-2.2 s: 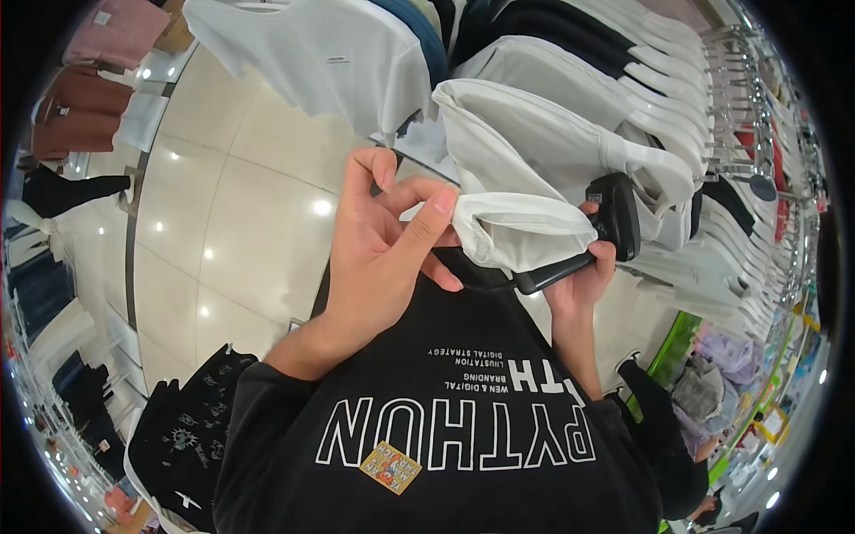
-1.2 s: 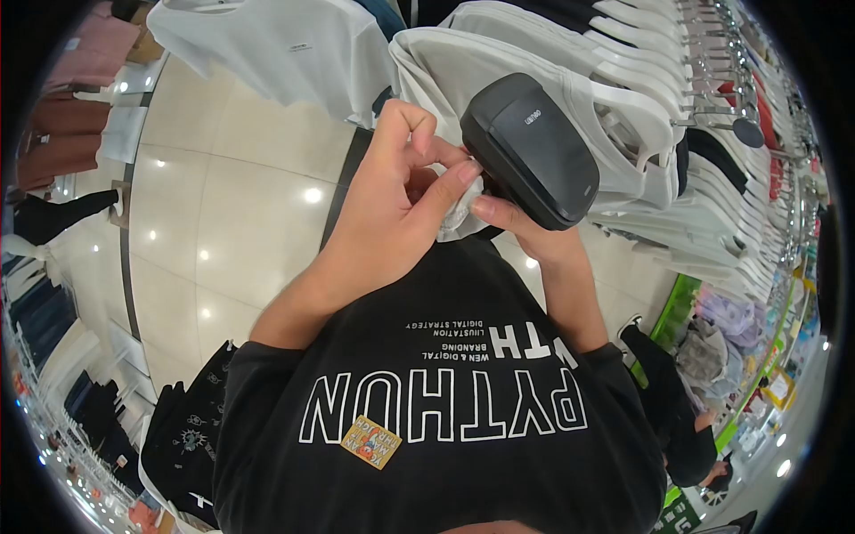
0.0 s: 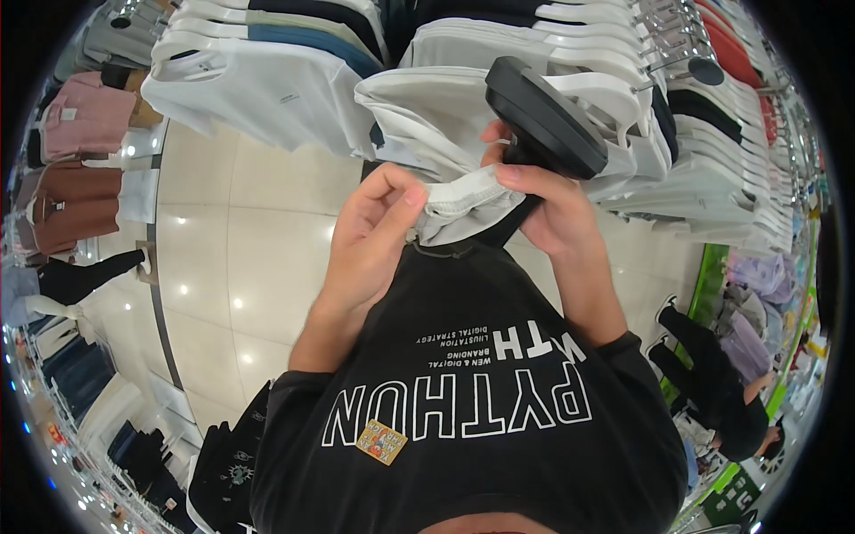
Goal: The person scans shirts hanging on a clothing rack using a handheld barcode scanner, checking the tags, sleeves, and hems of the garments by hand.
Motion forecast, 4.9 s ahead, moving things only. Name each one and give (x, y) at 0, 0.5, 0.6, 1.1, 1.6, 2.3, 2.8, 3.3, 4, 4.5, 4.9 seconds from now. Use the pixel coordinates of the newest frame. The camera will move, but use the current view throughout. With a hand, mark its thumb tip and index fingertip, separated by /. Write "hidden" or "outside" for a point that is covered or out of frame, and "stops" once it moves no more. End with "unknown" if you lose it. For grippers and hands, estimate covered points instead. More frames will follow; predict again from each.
black handheld barcode scanner: (541, 131) (541, 134) (542, 135) (544, 135) (541, 191) (499, 239) (526, 148) (533, 138) (542, 139) (547, 153) (544, 157)
white T-shirt on a hanger: (457, 133) (447, 129) (445, 127) (445, 128) (456, 121) (473, 117) (431, 129) (436, 129) (446, 127) stops
left hand: (415, 191)/(421, 200) (408, 198)/(416, 205) (408, 198)/(416, 205) (405, 197)/(416, 205) (362, 178)/(368, 180) (352, 178)/(359, 177) (404, 188)/(415, 196) (412, 185)/(421, 196) (421, 200)/(422, 213) (426, 201)/(429, 215) (443, 211)/(434, 194)
right hand: (503, 175)/(490, 136) (498, 185)/(482, 142) (501, 188)/(482, 139) (501, 192)/(482, 142) (486, 240)/(490, 182) (477, 299)/(476, 206) (484, 197)/(477, 155) (494, 186)/(479, 131) (513, 174)/(495, 129) (510, 196)/(495, 154) (498, 202)/(496, 149)

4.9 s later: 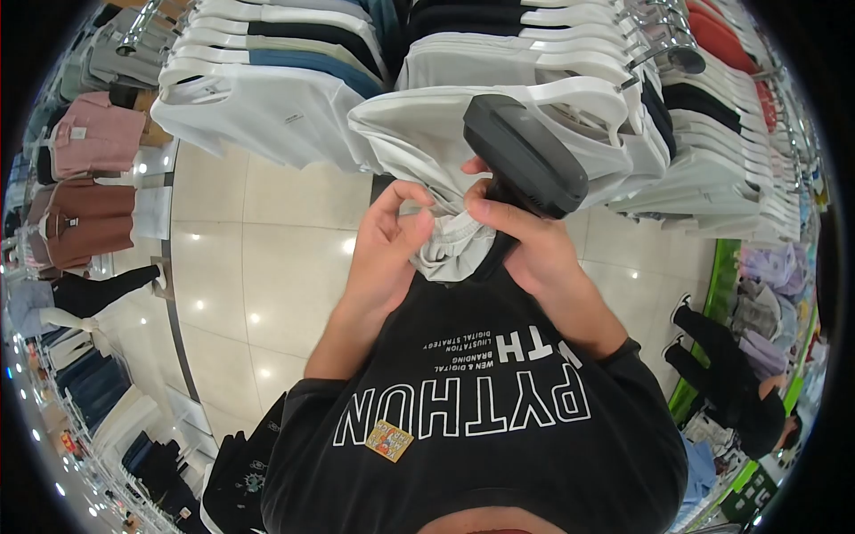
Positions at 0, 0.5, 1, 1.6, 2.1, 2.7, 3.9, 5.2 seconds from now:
black handheld barcode scanner: (522, 163) (524, 159) (496, 184) (422, 272) (537, 239) (581, 281) (624, 224) (667, 261)
white T-shirt on a hanger: (437, 144) (438, 142) (481, 112) (516, 153) (490, 148) (497, 147) (514, 146) (597, 179)
left hand: (432, 221)/(423, 205) (435, 228)/(410, 203) (384, 220)/(360, 219) (328, 214)/(324, 226) (331, 216)/(330, 206) (344, 166)/(359, 160) (280, 156)/(278, 161) (623, 249)/(620, 226)
right hand: (480, 209)/(477, 159) (487, 199)/(481, 153) (455, 222)/(461, 181) (439, 287)/(429, 245) (509, 261)/(517, 244) (564, 276)/(575, 264) (606, 231)/(613, 220) (648, 262)/(649, 248)

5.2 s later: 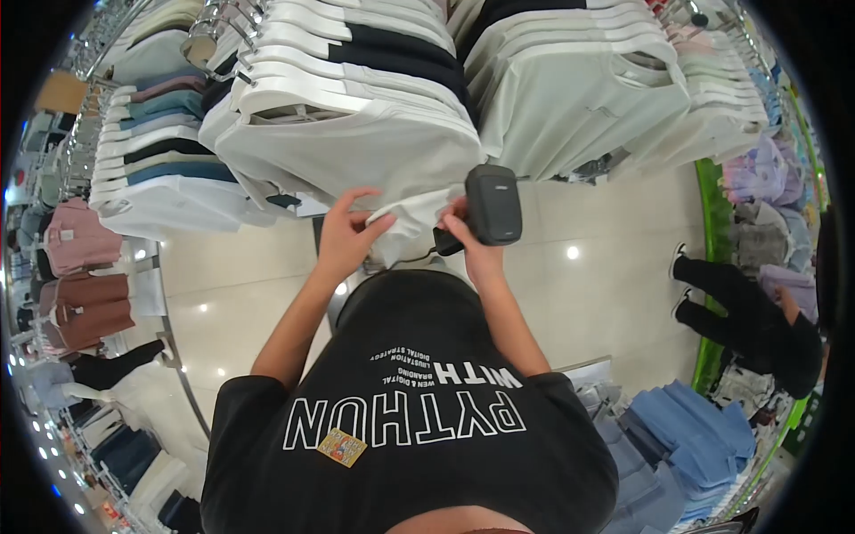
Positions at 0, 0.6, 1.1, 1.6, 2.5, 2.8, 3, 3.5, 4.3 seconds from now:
black handheld barcode scanner: (489, 208) (457, 216) (468, 214) (471, 216) (519, 226) (518, 219) (520, 223) (520, 235) (525, 244)
white T-shirt on a hanger: (367, 158) (368, 154) (366, 158) (364, 166) (369, 156) (360, 158) (360, 161) (356, 160) (351, 165)
left hand: (390, 220)/(380, 196) (413, 219)/(409, 182) (383, 207)/(388, 208) (373, 201)/(386, 210) (333, 210)/(348, 196) (340, 218)/(342, 187) (347, 223)/(349, 192) (321, 213)/(322, 198) (314, 222)/(313, 215)
right hand: (447, 221)/(453, 202) (422, 232)/(435, 210) (446, 231)/(442, 207) (465, 255)/(440, 201) (507, 240)/(501, 193) (516, 232)/(510, 189) (523, 234)/(511, 193) (521, 246)/(518, 197) (515, 257)/(516, 209)

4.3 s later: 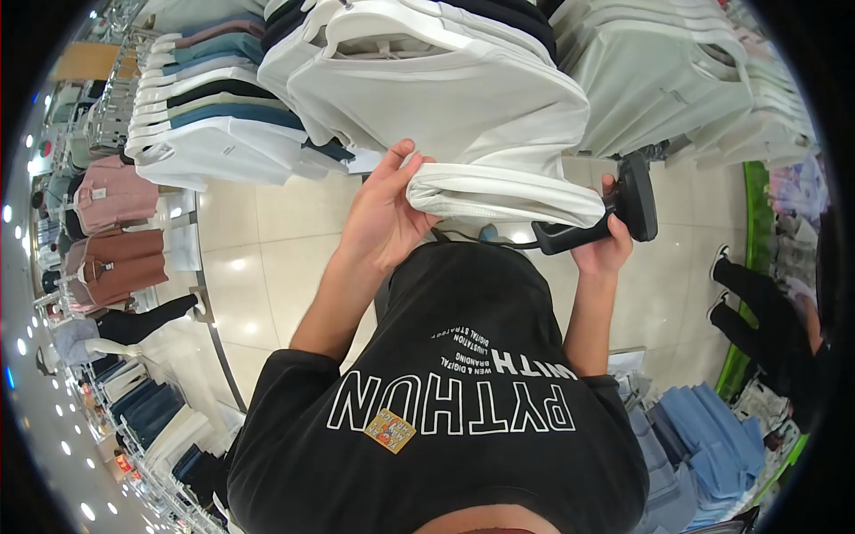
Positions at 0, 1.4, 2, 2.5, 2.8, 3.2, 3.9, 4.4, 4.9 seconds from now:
black handheld barcode scanner: (621, 210) (619, 176) (514, 243) (507, 234) (571, 185) (591, 171) (608, 162) (599, 162) (572, 174)
white T-shirt on a hanger: (441, 107) (458, 113) (462, 92) (449, 85) (447, 86) (456, 84) (464, 86) (447, 97) (423, 106)
left hand: (413, 155)/(411, 148) (490, 201)/(475, 222) (476, 138)/(485, 155) (472, 138)/(482, 149) (476, 143)/(486, 156) (465, 128)/(485, 148) (450, 115)/(500, 110) (443, 164)/(459, 156) (462, 181)/(461, 175)
right hand: (612, 221)/(613, 174) (605, 182)/(595, 138) (516, 277)/(523, 249) (507, 266)/(512, 235) (524, 213)/(532, 157) (553, 181)/(571, 141) (556, 170)/(583, 138) (569, 163)/(584, 154) (561, 179)/(578, 168)

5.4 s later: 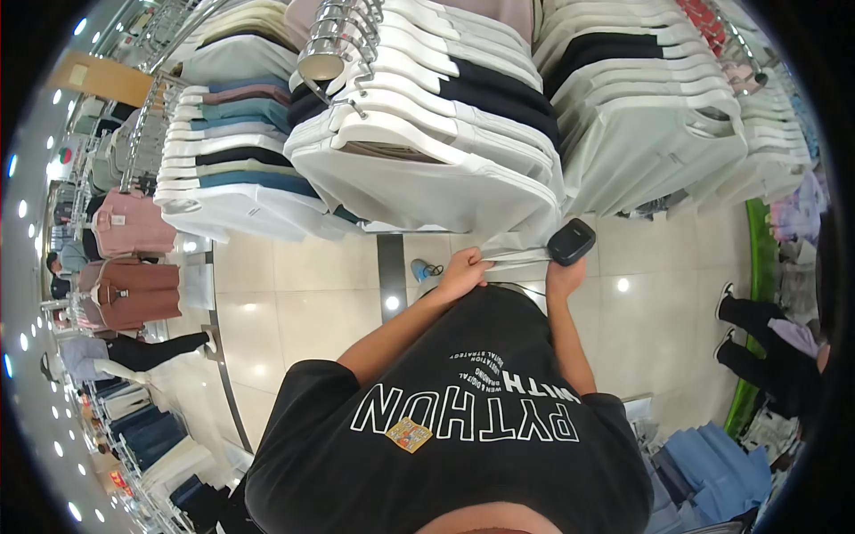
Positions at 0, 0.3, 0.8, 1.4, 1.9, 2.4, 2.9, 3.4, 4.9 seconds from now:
black handheld barcode scanner: (570, 242) (580, 241) (608, 262) (574, 236) (582, 223) (586, 247) (558, 240) (575, 228) (611, 260)
white T-shirt on a hanger: (441, 198) (437, 193) (443, 190) (450, 194) (446, 191) (438, 190) (444, 193) (445, 194) (339, 273)
left hand: (490, 262)/(473, 267) (478, 260)/(471, 260) (421, 232)/(408, 224) (357, 144)/(329, 126) (347, 148)/(325, 134) (336, 153)/(315, 141) (356, 144)/(346, 134) (352, 148)/(345, 141) (130, 152)/(164, 161)
right hand: (562, 254)/(571, 247) (558, 239)/(569, 228) (585, 256)/(597, 256) (550, 246)/(555, 236) (560, 218)/(570, 219) (571, 240)/(579, 243) (538, 245)/(545, 246) (566, 220)/(567, 218) (590, 260)/(597, 244)

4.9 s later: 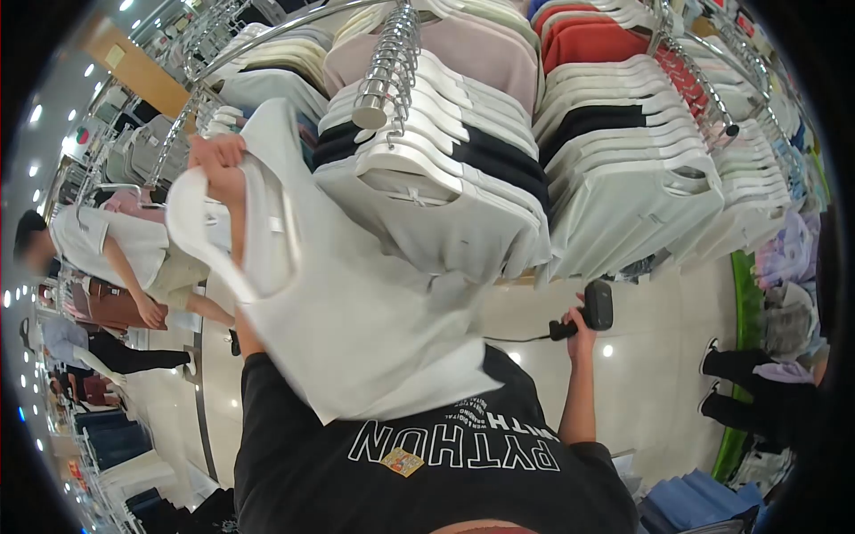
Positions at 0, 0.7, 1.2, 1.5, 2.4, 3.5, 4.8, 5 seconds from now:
black handheld barcode scanner: (590, 310) (474, 349) (479, 331) (496, 280) (461, 238) (454, 259) (458, 174) (493, 159)
white T-shirt on a hanger: (354, 294) (310, 393) (325, 364) (380, 300) (367, 214) (391, 224) (357, 236) (362, 237)
left hand: (191, 144)/(219, 163) (339, 332)/(325, 339) (437, 318)/(437, 300) (271, 238)/(297, 237) (345, 204)/(343, 183) (340, 196)/(348, 170) (340, 197)/(337, 178) (343, 198)/(339, 181)
right hand: (572, 310)/(578, 296) (436, 345)/(421, 281) (471, 357)/(448, 310) (483, 311)/(477, 262) (448, 245)/(450, 216) (472, 261)/(450, 255) (453, 209)/(442, 199) (481, 202)/(468, 166)

